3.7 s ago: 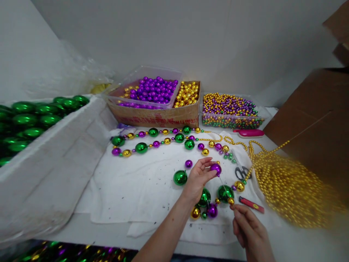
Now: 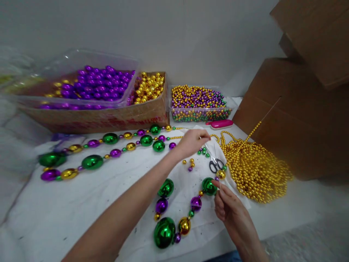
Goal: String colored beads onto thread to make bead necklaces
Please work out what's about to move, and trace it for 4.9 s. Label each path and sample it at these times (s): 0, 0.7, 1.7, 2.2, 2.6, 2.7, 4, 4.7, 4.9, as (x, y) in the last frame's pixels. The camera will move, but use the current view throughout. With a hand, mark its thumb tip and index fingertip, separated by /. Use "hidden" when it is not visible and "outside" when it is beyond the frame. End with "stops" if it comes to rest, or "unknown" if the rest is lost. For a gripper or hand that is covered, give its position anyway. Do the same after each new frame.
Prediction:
long beading needle: (216, 164) (207, 173) (198, 182) (198, 183) (196, 183) (195, 183) (194, 185) (198, 186) (200, 185)
small green bead: hidden (200, 157) (189, 162) (187, 162) (187, 163) (188, 164) (207, 201) (209, 199) (210, 199)
medium gold bead: (178, 152) (178, 152) (178, 152) (178, 152) (178, 152) (178, 152) (180, 159) (188, 172) (189, 174)
left hand: (209, 136)/(209, 135) (199, 157)/(204, 155) (186, 163)/(187, 158) (184, 163)/(183, 160) (185, 165)/(181, 162) (187, 167)/(182, 161) (175, 157)/(180, 158) (184, 172)/(189, 165) (185, 178)/(190, 167)
right hand: (222, 190)/(214, 182) (219, 200)/(212, 194) (212, 210)/(206, 202) (211, 212)/(205, 204) (210, 211)/(204, 205) (208, 210)/(203, 205) (208, 214)/(206, 211) (209, 211)/(207, 207) (210, 210)/(208, 207)

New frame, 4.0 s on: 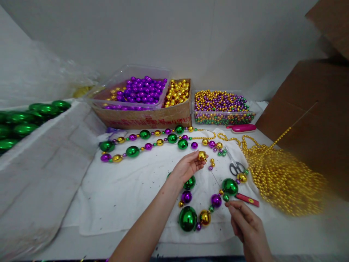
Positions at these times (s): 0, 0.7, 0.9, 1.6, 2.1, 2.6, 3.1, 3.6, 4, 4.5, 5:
long beading needle: (216, 180) (219, 182) (220, 181) (218, 183) (215, 183) (218, 181) (209, 161) (229, 164) (229, 171) (216, 180) (215, 181)
small green bead: (226, 198) (228, 197) (230, 198) (230, 198) (226, 199) (222, 190) (206, 187) (198, 198) stops
medium gold bead: (202, 156) (211, 167) (212, 169) (208, 169) (206, 167) (215, 171) (210, 186) (206, 203) stops
small purple bead: (210, 168) (210, 168) (210, 168) (210, 168) (210, 168) (210, 168) (210, 168) (210, 168) (208, 165) (205, 160) (203, 160)
left hand: (199, 153)/(204, 153) (208, 165)/(213, 159) (210, 169)/(215, 161) (206, 168)/(210, 162) (204, 163)/(205, 163) (213, 165)/(217, 166) (205, 149)/(211, 152) (213, 152)/(216, 154) (217, 169)/(216, 167) (204, 161)/(204, 157) (202, 162)/(203, 157)
right hand: (229, 206)/(226, 205) (230, 205)/(227, 203) (230, 205)/(227, 203) (229, 206)/(228, 203) (227, 206)/(225, 206) (220, 193)/(221, 198) (213, 184)/(209, 173) (236, 187)/(228, 182) (236, 190)/(226, 186) (231, 211)/(225, 200) (232, 211)/(224, 201)

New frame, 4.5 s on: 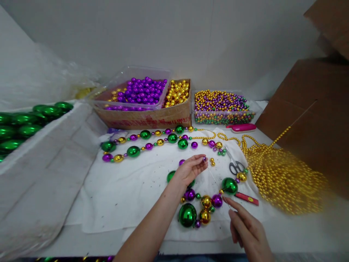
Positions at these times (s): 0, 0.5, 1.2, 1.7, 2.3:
long beading needle: (215, 179) (214, 180) (218, 179) (209, 183) (203, 186)
small purple bead: (205, 159) (202, 160) (225, 195) (219, 201) (214, 202)
large green bead: (172, 177) (172, 177) (174, 178) (179, 169) (179, 168)
left hand: (203, 160)/(203, 157) (201, 161)/(202, 156) (178, 176)/(175, 167) (173, 166)/(179, 159) (171, 166)/(179, 156)
right hand: (230, 209)/(224, 198) (230, 208)/(224, 200) (227, 203)/(224, 204) (222, 208)/(220, 210) (219, 211)/(217, 211)

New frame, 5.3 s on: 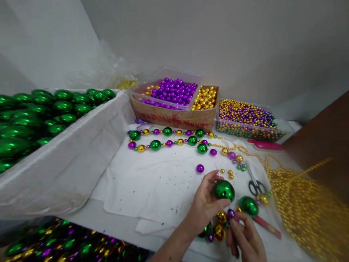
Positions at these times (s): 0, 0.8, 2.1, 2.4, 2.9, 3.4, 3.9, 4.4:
long beading needle: (228, 205) (247, 162) (241, 179) (244, 187) (231, 192) (234, 196) (240, 185) (248, 187)
partly strung bead necklace: (249, 207) (241, 219) (261, 194) stops
small purple bead: (231, 214) hidden (189, 198) stops
large green bead: (224, 192) (226, 199) (200, 196) stops
small gold bead: (222, 172) hidden (225, 169) (223, 167) (220, 164) (228, 179) (246, 211) (253, 213)
left hand: (229, 200)/(219, 173) (244, 178)/(248, 161) (222, 170)/(223, 171) (229, 168)/(230, 168) (219, 166)/(220, 163) (228, 176)/(229, 172) (233, 160)/(236, 159) (239, 158)/(237, 156)
right hand: (232, 217)/(230, 219) (243, 183)/(231, 185) (255, 210)/(244, 204) (257, 215)/(246, 209) (249, 225)/(238, 217) (243, 219)/(237, 221) (250, 217)/(245, 221) (258, 219)/(250, 222)

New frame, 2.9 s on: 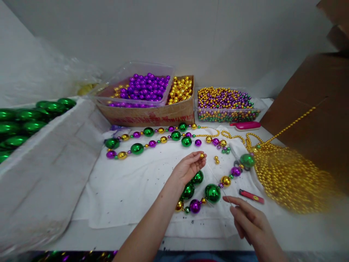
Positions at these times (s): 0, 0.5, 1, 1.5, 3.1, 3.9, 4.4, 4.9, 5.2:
long beading needle: (214, 178) (218, 181) (223, 170) (230, 170) (223, 177) (215, 133) (221, 139) (240, 153) (240, 158)
small gold bead: (202, 155) (211, 167) (231, 191) (237, 191) (230, 192) (219, 159) (223, 163) (244, 176) (244, 186)
medium purple bead: (215, 142) (215, 142) (215, 142) (217, 142) (216, 161) (218, 149) (222, 153) (242, 165) (243, 178)
left hand: (201, 157)/(202, 153) (209, 164)/(211, 161) (216, 147)/(218, 146) (221, 144)/(219, 143) (215, 156)/(221, 159) unknown
right hand: (231, 204)/(224, 199) (226, 200)/(223, 203) (234, 196)/(231, 201) (240, 196)/(235, 201) (231, 198)/(228, 199) (220, 165)/(218, 166) (223, 169)/(221, 170) (245, 184)/(241, 181) (246, 193)/(242, 192)

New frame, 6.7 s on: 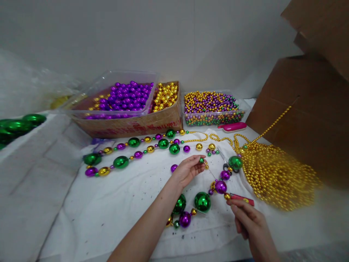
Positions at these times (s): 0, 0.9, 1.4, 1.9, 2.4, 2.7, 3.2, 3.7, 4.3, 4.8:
long beading needle: (213, 175) (211, 176) (222, 167) (222, 169) (213, 168) (210, 171) (205, 174) (205, 174) (207, 175) (211, 163)
small gold bead: (227, 196) (221, 201) (229, 199) (234, 200) (225, 198) (223, 200) (219, 203) (220, 204) (218, 203) (223, 204)
medium purple bead: (221, 187) (217, 191) (226, 188) (230, 191) (220, 187) (219, 190) (214, 192) (215, 193) (214, 192) (220, 194)
small green bead: (201, 160) (212, 179) (224, 176) (226, 180) (215, 176) (213, 178) (208, 181) (209, 182) (209, 181) (217, 183)
medium gold bead: (199, 147) (199, 147) (199, 147) (199, 148) (199, 150) (198, 159) (197, 158) (196, 158) (203, 167) (214, 173)
left hand: (201, 159)/(204, 157) (185, 174)/(185, 170) (198, 161)/(199, 161) (204, 148)/(204, 144) (197, 149)/(200, 148) (196, 156)/(200, 152) (194, 157)/(198, 153) (194, 158)/(197, 153) (202, 169)/(201, 156) (210, 167)/(214, 157)
right hand: (233, 206)/(226, 204) (222, 207)/(223, 210) (231, 207)/(227, 206) (235, 204)/(230, 207) (230, 208)/(224, 205) (228, 212)/(222, 208) (224, 214)/(219, 212) (225, 215)/(220, 212) (221, 212)/(219, 210) (223, 211)/(223, 213)

